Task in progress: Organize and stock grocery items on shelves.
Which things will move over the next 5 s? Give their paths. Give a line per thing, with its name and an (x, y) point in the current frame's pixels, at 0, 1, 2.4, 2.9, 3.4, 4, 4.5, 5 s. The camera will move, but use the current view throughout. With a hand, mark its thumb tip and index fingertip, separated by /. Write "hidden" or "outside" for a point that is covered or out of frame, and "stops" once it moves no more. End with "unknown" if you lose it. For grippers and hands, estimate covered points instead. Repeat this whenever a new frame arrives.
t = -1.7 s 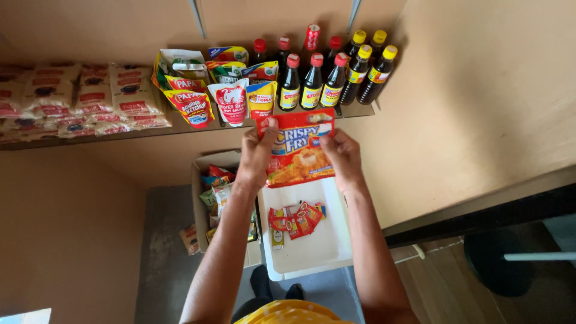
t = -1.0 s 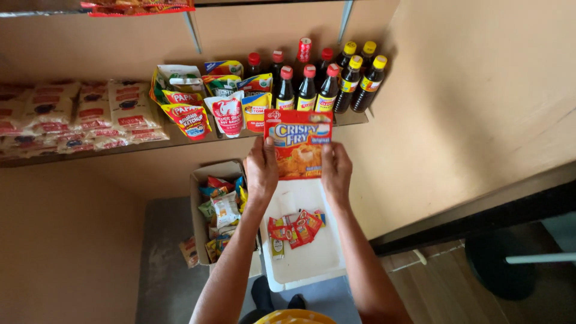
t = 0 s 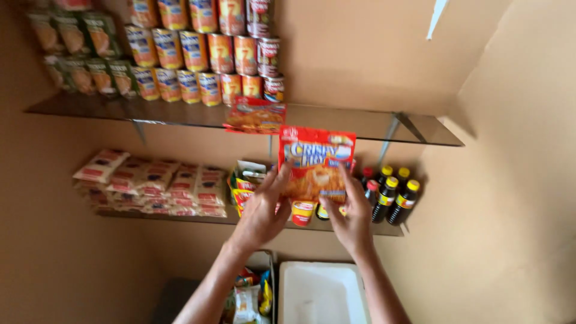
red Crispy Fry packet: (315, 166) (255, 111) (268, 136) stops
left hand: (282, 200)/(288, 157) (234, 123)/(236, 110) (255, 147)/(246, 99) (343, 196)/(348, 158) (368, 323)/(371, 297) outside outside outside
right hand: (321, 196)/(344, 162) (271, 122)/(280, 104) (290, 116)/(292, 106) (358, 187)/(363, 168) (374, 319)/(375, 306) outside outside outside

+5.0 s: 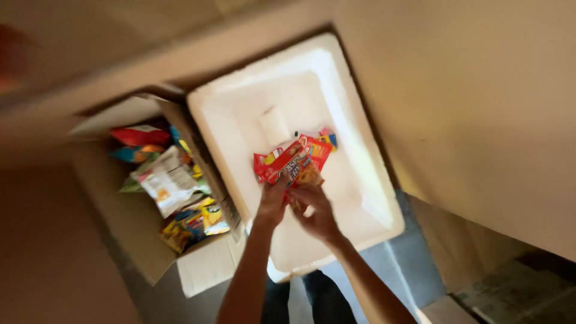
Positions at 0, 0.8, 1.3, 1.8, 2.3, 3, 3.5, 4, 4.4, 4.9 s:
red Crispy Fry packet: (296, 173) (266, 271) outside hidden hidden hidden hidden hidden hidden hidden
left hand: (284, 171)/(287, 165) (179, 257)/(233, 235) outside/(136, 316) unknown
right hand: (298, 202)/(295, 186) (282, 144)/(283, 162) unknown

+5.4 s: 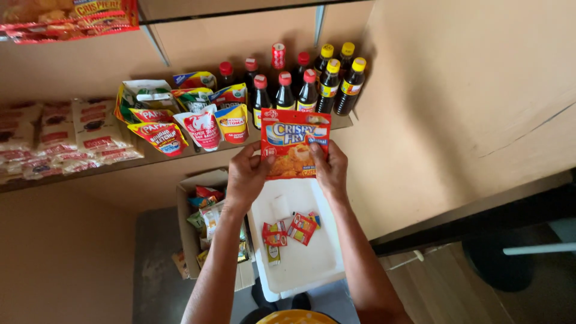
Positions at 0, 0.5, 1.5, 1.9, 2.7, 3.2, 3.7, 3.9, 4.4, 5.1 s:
red Crispy Fry packet: (294, 144) (287, 150) outside outside outside outside (57, 4) (58, 15) (58, 15) hidden
left hand: (272, 155)/(270, 144) (270, 143)/(251, 118) (26, 20)/outside outside outside outside outside outside (258, 70)/(250, 32) (316, 206)/(319, 191)
right hand: (312, 143)/(310, 149) (308, 145)/(306, 145) outside outside outside outside outside outside (270, 59)/(276, 35) (325, 202)/(327, 193)

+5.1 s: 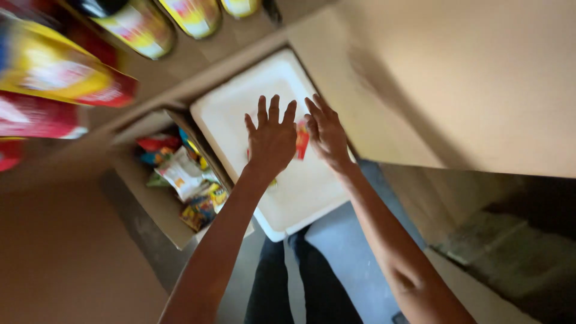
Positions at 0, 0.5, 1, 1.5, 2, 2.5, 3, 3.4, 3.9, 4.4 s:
red Crispy Fry packet: (302, 140) (302, 140) (302, 138) (296, 158) (290, 179) (238, 247) (196, 279) (1, 269) outside outside
left hand: (293, 130)/(292, 103) (297, 155)/(294, 145) (297, 142)/(282, 130) (296, 179)/(298, 166) (278, 157)/(279, 153) (236, 145)/(256, 145) (194, 148)/(224, 137) (95, 150)/(129, 109) (117, 169)/(159, 152) (76, 210)/(132, 176)
right hand: (307, 118)/(307, 101) (316, 146)/(319, 139) (311, 141)/(312, 136) (305, 162)/(301, 159) (311, 153)/(305, 145) (289, 121)/(290, 127) (266, 93)/(270, 102) (272, 79)/(258, 92) (195, 102)/(215, 121) (160, 97)/(192, 111)

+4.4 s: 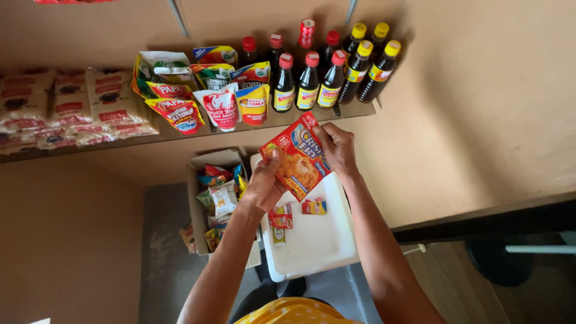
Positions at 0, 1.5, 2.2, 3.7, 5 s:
red Crispy Fry packet: (299, 157) (311, 138) (318, 126) (293, 129) (296, 130)
left hand: (276, 150)/(290, 149) (285, 112)/(294, 116) (317, 141)/(315, 108) (278, 129)/(278, 112) (267, 105)/(275, 95)
right hand: (315, 127)/(320, 136) (340, 127)/(335, 130) (340, 127)/(348, 110) (325, 111)/(308, 106) (321, 106)/(317, 104)

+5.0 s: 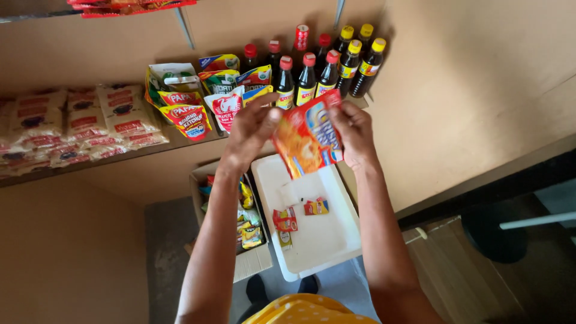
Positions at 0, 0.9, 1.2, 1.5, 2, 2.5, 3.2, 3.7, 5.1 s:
red Crispy Fry packet: (308, 135) (298, 111) (304, 111) (297, 121) (288, 111) outside outside outside hidden
left hand: (284, 113)/(288, 104) (304, 141)/(310, 134) (270, 112)/(258, 97) (281, 130)/(280, 114) (270, 119)/(255, 94) outside outside outside (347, 180)/(348, 165)
right hand: (327, 112)/(322, 111) (344, 105)/(313, 96) (330, 122)/(321, 107) (321, 125)/(313, 110) (318, 104)/(302, 96) outside outside outside (355, 171)/(354, 165)

